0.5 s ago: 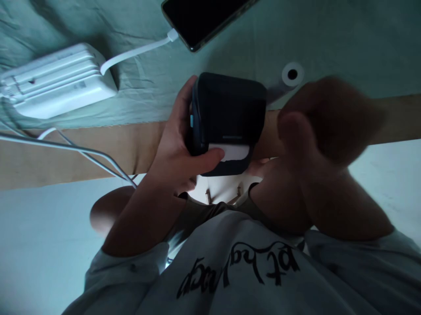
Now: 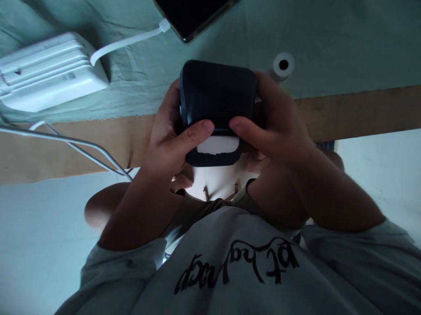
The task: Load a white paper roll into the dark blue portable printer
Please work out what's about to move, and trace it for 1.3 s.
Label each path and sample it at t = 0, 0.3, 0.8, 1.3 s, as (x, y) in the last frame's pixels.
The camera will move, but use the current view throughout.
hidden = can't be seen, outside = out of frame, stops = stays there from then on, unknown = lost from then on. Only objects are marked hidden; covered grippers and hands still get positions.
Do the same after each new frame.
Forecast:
dark blue portable printer: (216, 110) (216, 109) (216, 114) (217, 120)

